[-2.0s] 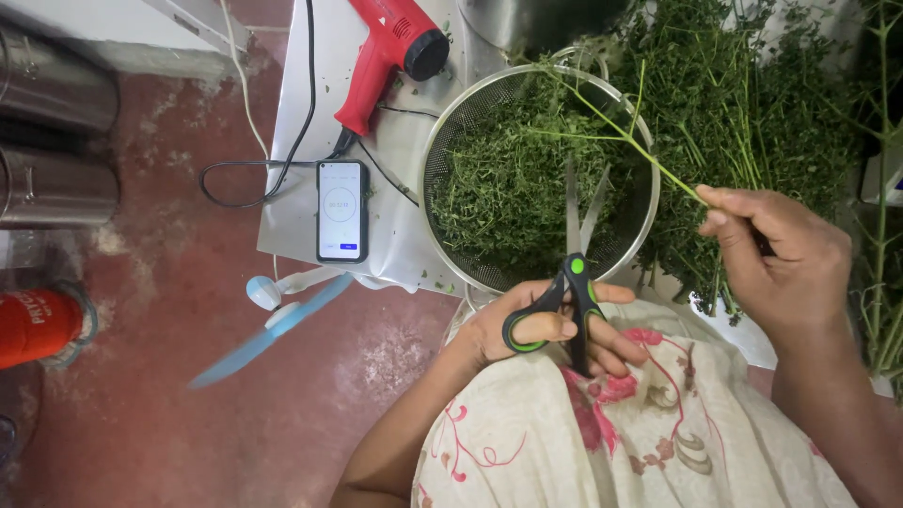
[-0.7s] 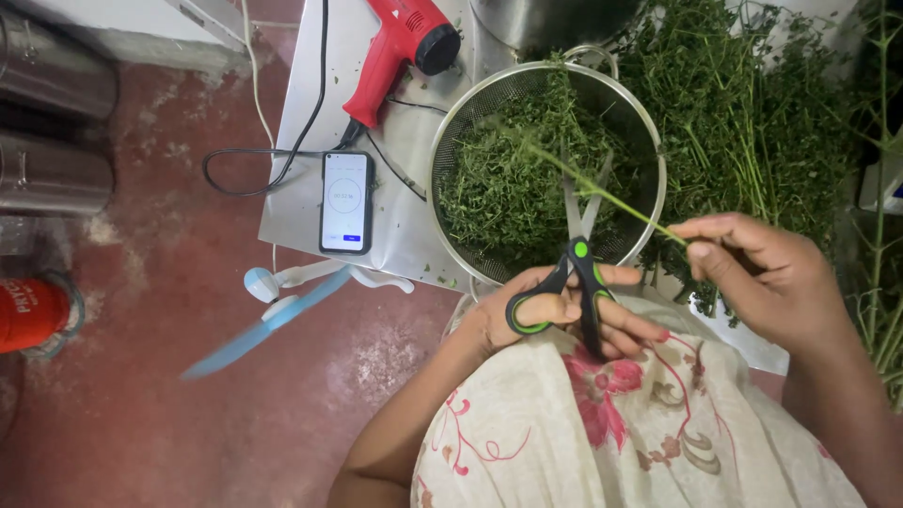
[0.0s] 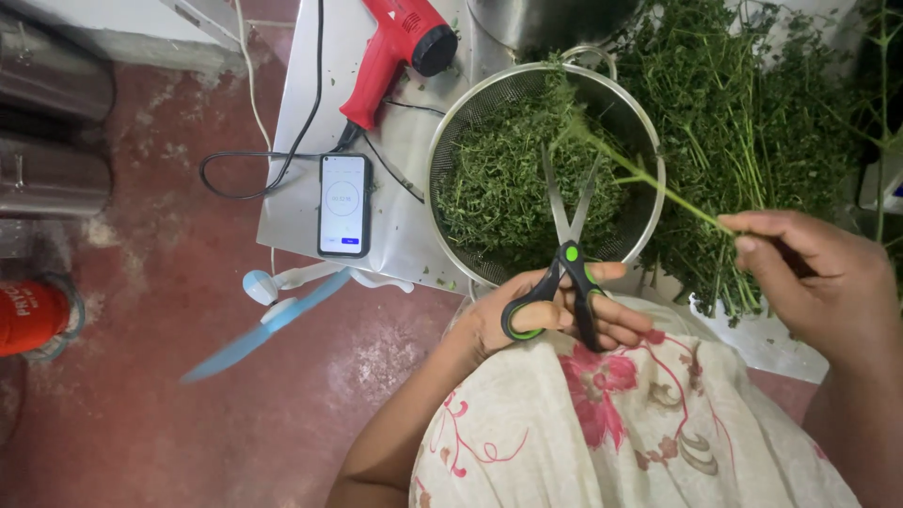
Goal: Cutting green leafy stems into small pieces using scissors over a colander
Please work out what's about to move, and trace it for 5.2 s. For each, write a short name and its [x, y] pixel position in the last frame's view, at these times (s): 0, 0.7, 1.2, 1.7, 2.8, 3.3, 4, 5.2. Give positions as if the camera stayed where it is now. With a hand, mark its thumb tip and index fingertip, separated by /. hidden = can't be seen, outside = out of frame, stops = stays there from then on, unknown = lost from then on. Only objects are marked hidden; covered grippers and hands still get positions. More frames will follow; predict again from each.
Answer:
black and green scissors: [570, 257] [565, 245] [626, 233] [714, 243] [768, 270] [742, 250] [624, 228] [655, 232]
green leafy stem: [646, 178] [682, 235] outside hidden hidden hidden hidden hidden
left hand: [567, 318]/[628, 268] [579, 302]/[607, 288] [649, 291]/[660, 262] [749, 315]/[753, 276] [774, 333]/[784, 313] [757, 317]/[762, 297] [636, 275]/[634, 239] [682, 282]/[677, 250]
right hand: [746, 241]/[731, 215] [790, 300]/[774, 271] outside [889, 237]/[888, 228] outside outside [755, 164]/[770, 136] [849, 185]/[860, 181]

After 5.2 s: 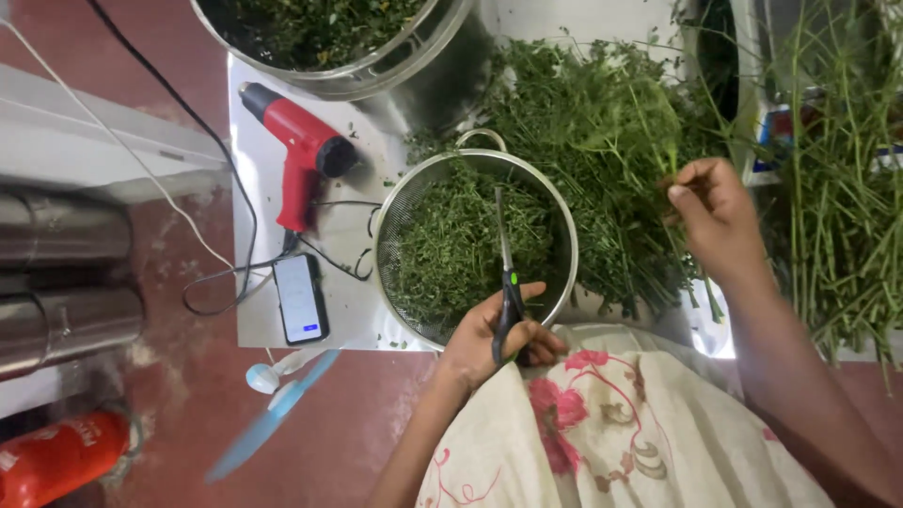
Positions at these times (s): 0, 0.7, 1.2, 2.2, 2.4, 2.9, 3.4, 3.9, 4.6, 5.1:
black and green scissors: [509, 279] [514, 274] [515, 275] [530, 298] [528, 292] [523, 304] [508, 308] [528, 298] [524, 313] [519, 297]
green leafy stem: [646, 130] [631, 159] [667, 104] [581, 145] [536, 159] [489, 193] [517, 141] [504, 158] [498, 166] [458, 221]
left hand: [531, 321]/[541, 286] [542, 324]/[542, 278] [544, 327]/[541, 268] [544, 361]/[589, 301] [543, 356]/[588, 299] [533, 369]/[583, 311] [516, 371]/[572, 311] [528, 359]/[596, 318] [513, 371]/[582, 348] [522, 362]/[577, 327]
right hand: [674, 192]/[680, 188] [650, 212]/[655, 200] [710, 183]/[708, 185] [629, 201]/[627, 196] [622, 208]/[603, 203] [582, 211]/[583, 190] [581, 216]/[566, 194] [574, 219]/[569, 210] [571, 216]/[569, 211] [544, 261]/[540, 253]

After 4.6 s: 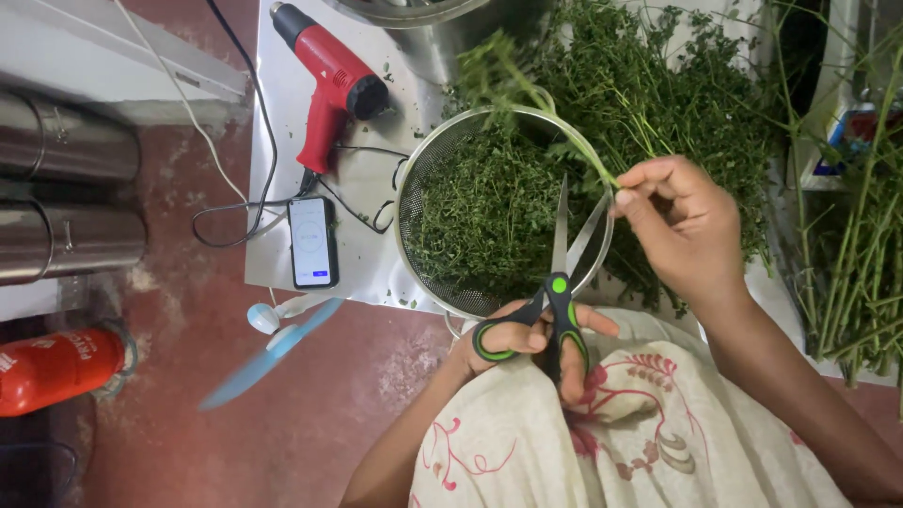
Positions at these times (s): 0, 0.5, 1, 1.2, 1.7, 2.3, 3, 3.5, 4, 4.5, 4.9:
black and green scissors: [559, 285] [555, 268] [535, 265] [541, 269] [531, 267] [526, 256] [527, 269] [517, 239] [533, 241] [509, 248] [521, 237]
green leafy stem: [557, 123] [503, 178] [550, 142] [558, 149] [552, 172] [557, 209] [597, 162] [599, 213] [608, 218] outside hidden
left hand: [541, 343]/[613, 330] [551, 336]/[610, 308] [558, 319]/[584, 269] [554, 327]/[587, 272] [539, 331]/[586, 293] [526, 313]/[573, 282] [532, 321]/[570, 285] [516, 296]/[566, 246] [534, 295]/[572, 257] [532, 296]/[552, 262] [540, 294]/[563, 256]
right hand: [627, 189]/[627, 183] [590, 233]/[587, 225] [618, 213]/[607, 193] [633, 209]/[617, 188] [652, 206]/[627, 193] [657, 237]/[635, 218] [687, 203]/[670, 186] [698, 240]/[678, 219] [716, 236]/[697, 218] outside [863, 214]/[902, 192]

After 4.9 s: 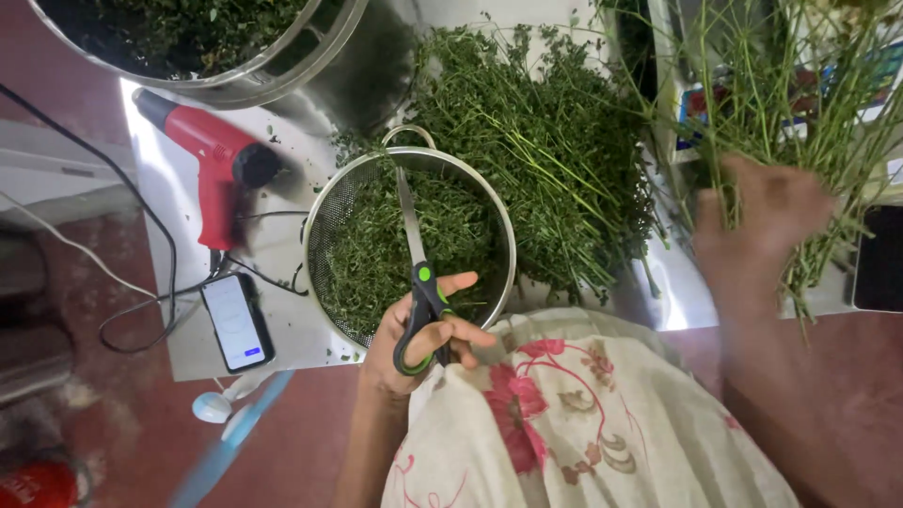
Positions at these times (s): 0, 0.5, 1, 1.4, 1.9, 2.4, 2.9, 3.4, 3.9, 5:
black and green scissors: [423, 275] [415, 304] [393, 268] [411, 292] [439, 305] [473, 299] [435, 251] [419, 291] [399, 329] [430, 297]
green leafy stem: hidden hidden hidden hidden [546, 112] [536, 133] [513, 182] [621, 100] [456, 138] [408, 204]
green leafy stem: hidden hidden hidden hidden hidden hidden [493, 176] [458, 181] stops
left hand: [452, 327]/[470, 281] [447, 357]/[464, 287] [435, 308]/[445, 254] [436, 345]/[444, 265] [460, 349]/[461, 286] [477, 365]/[521, 300] [451, 320]/[500, 255] [427, 344]/[474, 295] [388, 381]/[450, 346] [440, 348]/[478, 312]
right hand: [714, 181]/[737, 157] [613, 186]/[608, 181] [825, 126]/[834, 149] [630, 159]/[626, 158] [591, 145]/[587, 138] [564, 185]/[569, 173] [585, 201]/[570, 183] [668, 153]/[662, 137] [510, 173]/[505, 170] [463, 218]/[458, 220]

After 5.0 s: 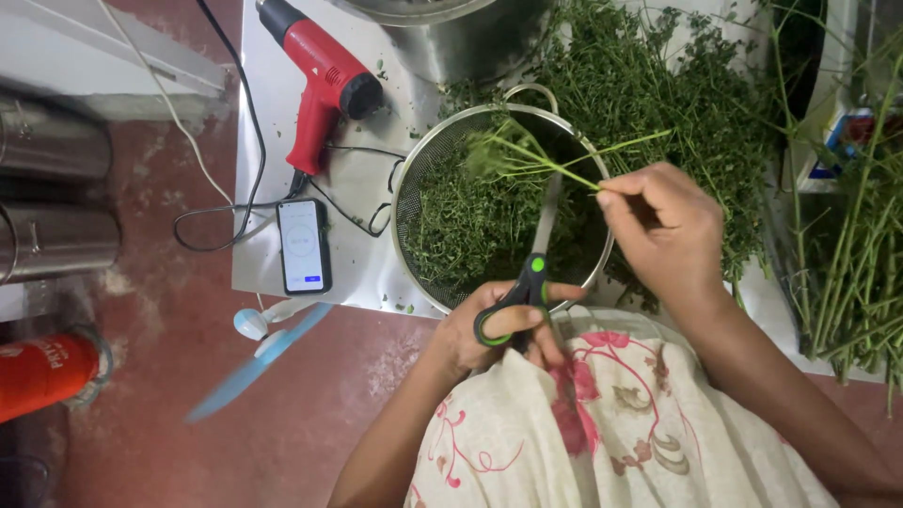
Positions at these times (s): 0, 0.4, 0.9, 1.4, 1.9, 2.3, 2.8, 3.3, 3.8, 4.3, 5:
black and green scissors: [536, 265] [519, 291] [527, 293] [518, 273] [514, 276] [515, 273] [520, 253] [504, 248] [500, 261] [536, 286] [511, 269]
green leafy stem: [547, 164] [557, 168] [571, 170] [544, 220] [578, 187] [580, 193] [612, 208] outside hidden hidden hidden
green leafy stem: [590, 155] [590, 155] [590, 155] [590, 155] [590, 155] [590, 155] [590, 155] [590, 155] [573, 160] [605, 112] [589, 142]
left hand: [540, 318]/[579, 293] [515, 344]/[574, 313] [522, 352]/[573, 332] [519, 330]/[566, 305] [523, 328]/[554, 301] [513, 325]/[560, 280] [535, 307]/[561, 272] [526, 296]/[543, 260] [523, 321]/[542, 269] [542, 339]/[583, 286] [521, 343]/[582, 287]
right hand: [603, 192]/[599, 192] [619, 187]/[616, 191] [631, 195]/[629, 197] [606, 232]/[602, 228] [647, 224]/[643, 219] [646, 218]/[643, 215] [680, 235]/[679, 232] outside [622, 155]/[609, 155] [647, 147]/[640, 141] [589, 151]/[589, 155]

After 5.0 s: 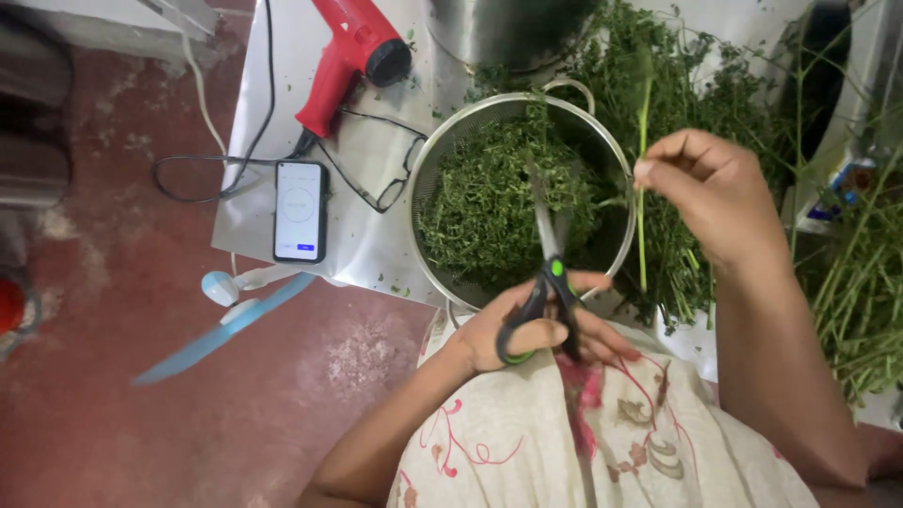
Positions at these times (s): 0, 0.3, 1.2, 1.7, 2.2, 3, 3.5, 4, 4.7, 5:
black and green scissors: [555, 270] [544, 215] [572, 200] [564, 229] [600, 286] [595, 269] [589, 268] [588, 276] [580, 281] [564, 278]
green leafy stem: [642, 155] [606, 171] [628, 202] [682, 164] [608, 143] [586, 160] [618, 137] [654, 174] [624, 174] [623, 172]
left hand: [563, 345]/[620, 297] [584, 275]/[566, 193] [597, 252]/[597, 199] [583, 282]/[570, 204] [591, 345]/[644, 335] [602, 326]/[639, 314] [609, 321]/[630, 306] [593, 338]/[626, 279] [585, 348]/[626, 308] [572, 341]/[612, 306]
right hand: [642, 165]/[641, 168] [602, 211]/[601, 211] [619, 236]/[614, 239] [664, 198]/[667, 202] [634, 164]/[629, 164] [603, 181]/[604, 174] [623, 172]/[626, 170] [656, 203]/[654, 207] [668, 203]/[658, 193] [665, 201]/[654, 193]

